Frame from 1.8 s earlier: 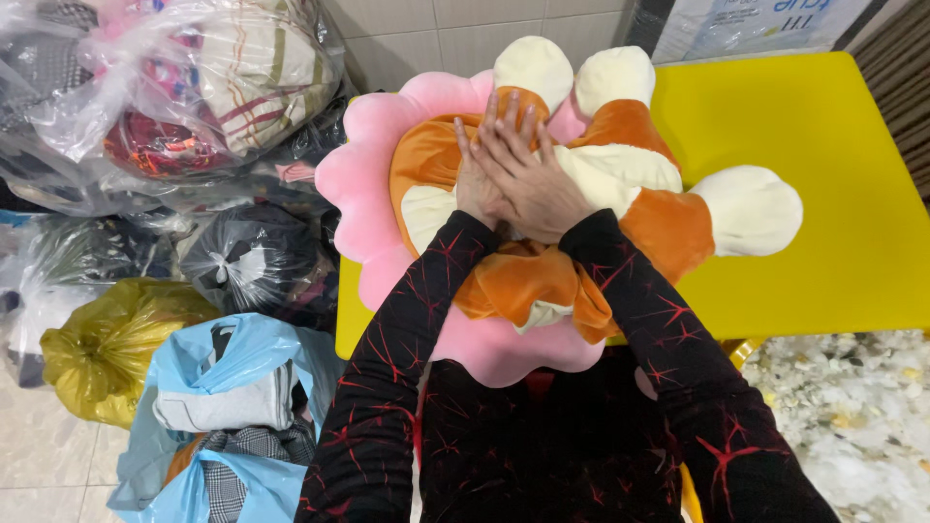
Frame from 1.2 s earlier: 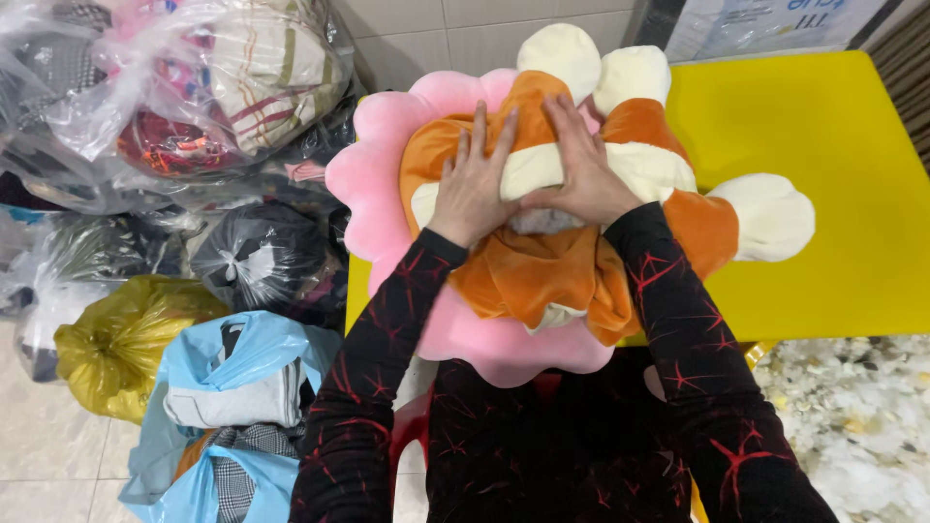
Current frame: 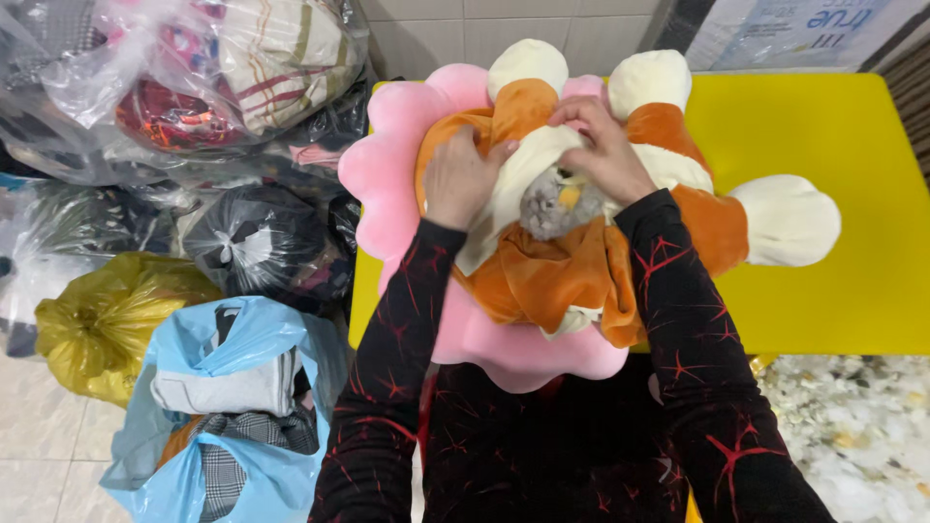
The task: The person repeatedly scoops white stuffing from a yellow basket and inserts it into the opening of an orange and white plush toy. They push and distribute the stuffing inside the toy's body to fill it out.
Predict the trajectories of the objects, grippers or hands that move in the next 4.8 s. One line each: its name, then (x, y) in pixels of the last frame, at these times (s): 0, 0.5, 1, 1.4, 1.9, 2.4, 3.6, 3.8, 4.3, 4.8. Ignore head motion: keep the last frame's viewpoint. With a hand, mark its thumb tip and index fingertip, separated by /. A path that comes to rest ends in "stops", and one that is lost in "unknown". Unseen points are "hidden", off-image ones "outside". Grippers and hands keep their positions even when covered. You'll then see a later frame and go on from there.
orange and white plush lion with pink mane: (552, 218) (555, 214) (559, 216) (558, 217) (563, 221) (554, 216) (576, 213) (572, 207) (585, 214) (569, 227)
left hand: (512, 150)/(480, 143) (543, 163)/(528, 136) (531, 148)/(494, 115) (541, 162)/(522, 128) (559, 213)/(542, 201) (540, 144)/(519, 110) (537, 209)/(528, 185) (566, 299)/(578, 273) (586, 304)/(570, 287) (634, 171)/(612, 131)
right hand: (561, 149)/(563, 119) (559, 166)/(562, 116) (572, 147)/(591, 90) (559, 181)/(596, 93) (579, 145)/(583, 134) (591, 141)/(591, 126) (667, 228)/(671, 176) (671, 294)/(659, 267) (705, 317)/(683, 296) (665, 303)/(681, 244)

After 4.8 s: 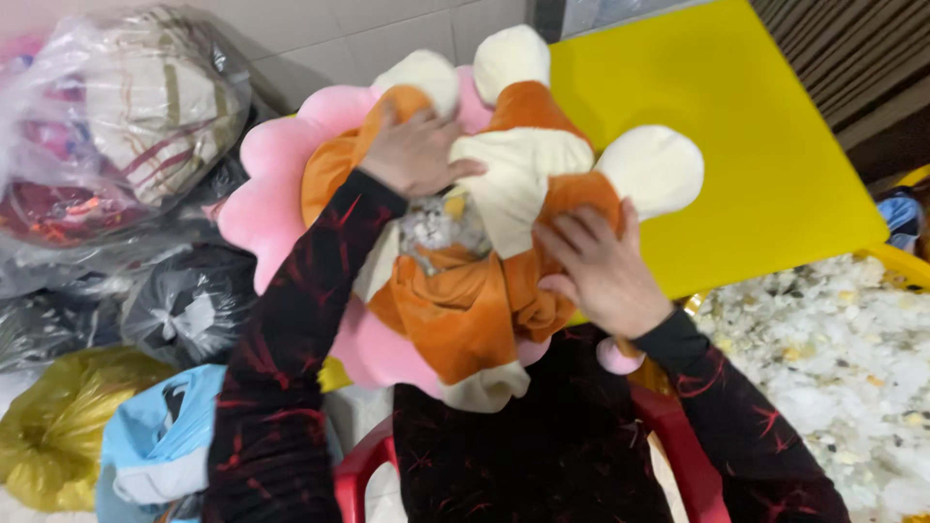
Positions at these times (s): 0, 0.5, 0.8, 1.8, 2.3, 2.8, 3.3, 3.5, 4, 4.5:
handful of white stuffing: hidden hidden hidden (760, 407) (782, 422) (903, 383) (432, 208) (426, 215) stops
left hand: (484, 162)/(460, 126) (483, 160)/(445, 157) (530, 189)/(516, 139) (773, 398)/(730, 354) (767, 416)/(773, 395) (840, 396)/(860, 344) (436, 243)/(430, 154) (419, 275)/(431, 192) (416, 251)/(416, 236) (419, 250)/(409, 135)
right hand: (546, 282)/(544, 222) (568, 317)/(565, 262) (720, 353)/(759, 313) (746, 415)/(762, 391) (841, 426)/(864, 415) outside/(887, 353) (468, 235)/(456, 184) (471, 231)/(458, 199) (462, 236)/(446, 216) (465, 213)/(478, 136)

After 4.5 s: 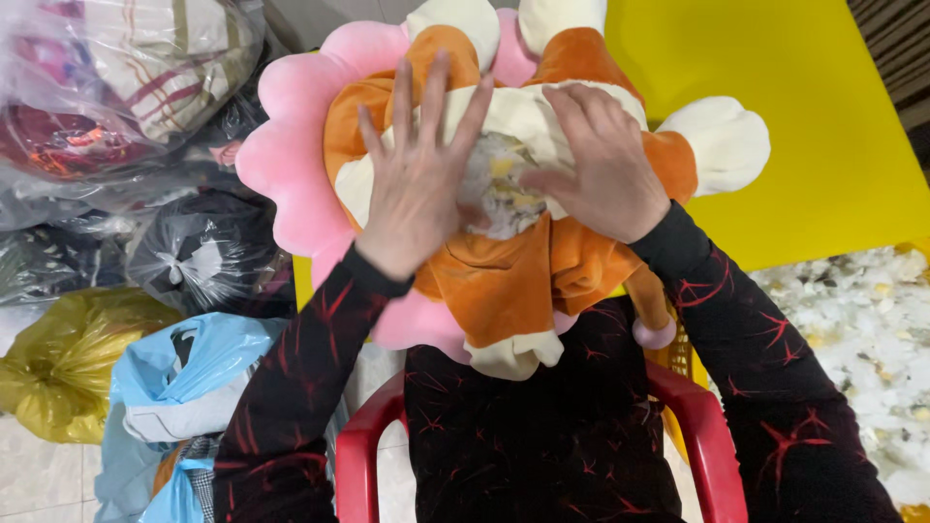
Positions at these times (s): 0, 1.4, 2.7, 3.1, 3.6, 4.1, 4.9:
orange and white plush lion with pink mane: (491, 186) (476, 182) (469, 196) (472, 196) (475, 195) (481, 195) (465, 194)
handful of white stuffing: (498, 182) (463, 161) (449, 186) (462, 195) (462, 195) (462, 195) (453, 175)
left hand: (475, 216)/(482, 87) (443, 206)/(433, 171) (417, 161)/(388, 151) (377, 121)/(360, 148) (447, 126)/(425, 78) (453, 106)/(441, 123) (440, 116)/(345, 50)
right hand: (527, 180)/(552, 94) (512, 165)/(478, 95) (455, 122)/(452, 29) (462, 144)/(443, 63) (476, 119)/(483, 87) (465, 94)/(468, 95) (436, 116)/(470, 78)

